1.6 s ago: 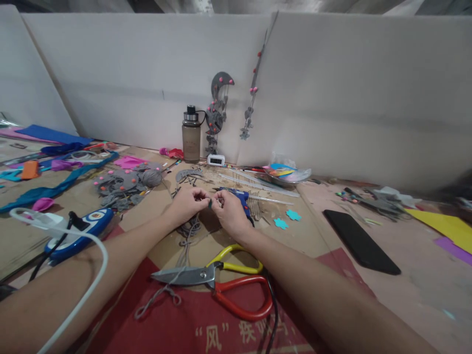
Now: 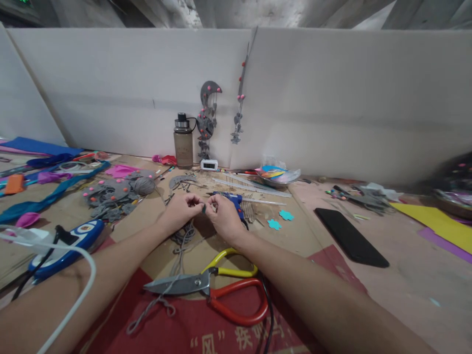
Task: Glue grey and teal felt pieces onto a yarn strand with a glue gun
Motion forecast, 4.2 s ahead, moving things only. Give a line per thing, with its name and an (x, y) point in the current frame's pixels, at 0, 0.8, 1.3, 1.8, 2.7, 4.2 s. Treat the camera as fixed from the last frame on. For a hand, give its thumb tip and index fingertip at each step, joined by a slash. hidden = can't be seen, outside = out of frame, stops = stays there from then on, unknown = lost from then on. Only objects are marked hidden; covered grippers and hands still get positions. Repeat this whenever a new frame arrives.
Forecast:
small teal and grey felt piece: (204, 207) (203, 208) (205, 205) (206, 205) (193, 194) (204, 193)
left hand: (203, 206)/(204, 207) (204, 205)/(204, 207) (207, 203)/(206, 205) (206, 205)/(207, 206) (191, 192)/(193, 193) (204, 191)/(206, 187)
right hand: (208, 204)/(207, 206) (208, 205)/(207, 206) (211, 202)/(208, 205) (209, 203)/(207, 205) (202, 204)/(200, 206) (209, 197)/(208, 192)

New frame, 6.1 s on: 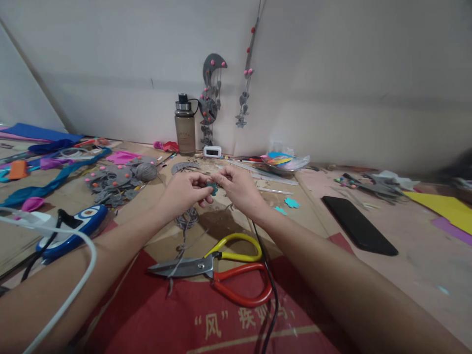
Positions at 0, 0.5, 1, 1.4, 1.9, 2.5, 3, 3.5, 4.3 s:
small teal and grey felt piece: (214, 190) (212, 192) (200, 177) (187, 166) (174, 156) (184, 157) (183, 160) (187, 163) (188, 165)
blue hot glue gun: (239, 187) (239, 187) (239, 187) (239, 187) (236, 185) (234, 184) (227, 158) (217, 164) (216, 166)
left hand: (216, 190)/(215, 189) (215, 189)/(215, 189) (200, 173)/(201, 175) (185, 161)/(182, 162) (170, 153)/(167, 155) (182, 156)/(179, 155) (183, 159)/(178, 160) (187, 160)/(183, 164) (188, 160)/(184, 164)
right hand: (213, 174)/(216, 183) (211, 175)/(216, 185) (201, 182)/(200, 175) (194, 198)/(187, 203) (209, 178)/(214, 189) (236, 190)/(240, 194) (223, 178)/(221, 166) (217, 182)/(213, 174) (215, 183)/(214, 176)

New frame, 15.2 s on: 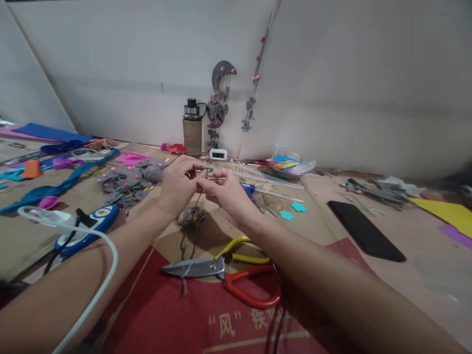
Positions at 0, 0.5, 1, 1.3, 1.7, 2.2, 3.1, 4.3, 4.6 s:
small teal and grey felt piece: (210, 171) (210, 171) (212, 170) (212, 170) (211, 171) (209, 173) (211, 175) (212, 181) (210, 182)
left hand: (206, 172)/(208, 169) (210, 170)/(208, 169) (210, 170)/(210, 169) (209, 170)/(210, 171) (208, 171)/(209, 172) (208, 170)/(208, 173) (211, 172)/(211, 173) (213, 177)/(212, 179) (210, 178)/(208, 181)
right hand: (200, 180)/(214, 176) (214, 172)/(214, 174) (212, 173)/(210, 179) (211, 173)/(209, 181) (210, 174)/(208, 183) (213, 173)/(212, 183) (214, 171)/(215, 175) (214, 177)/(214, 182) (212, 178)/(211, 183)

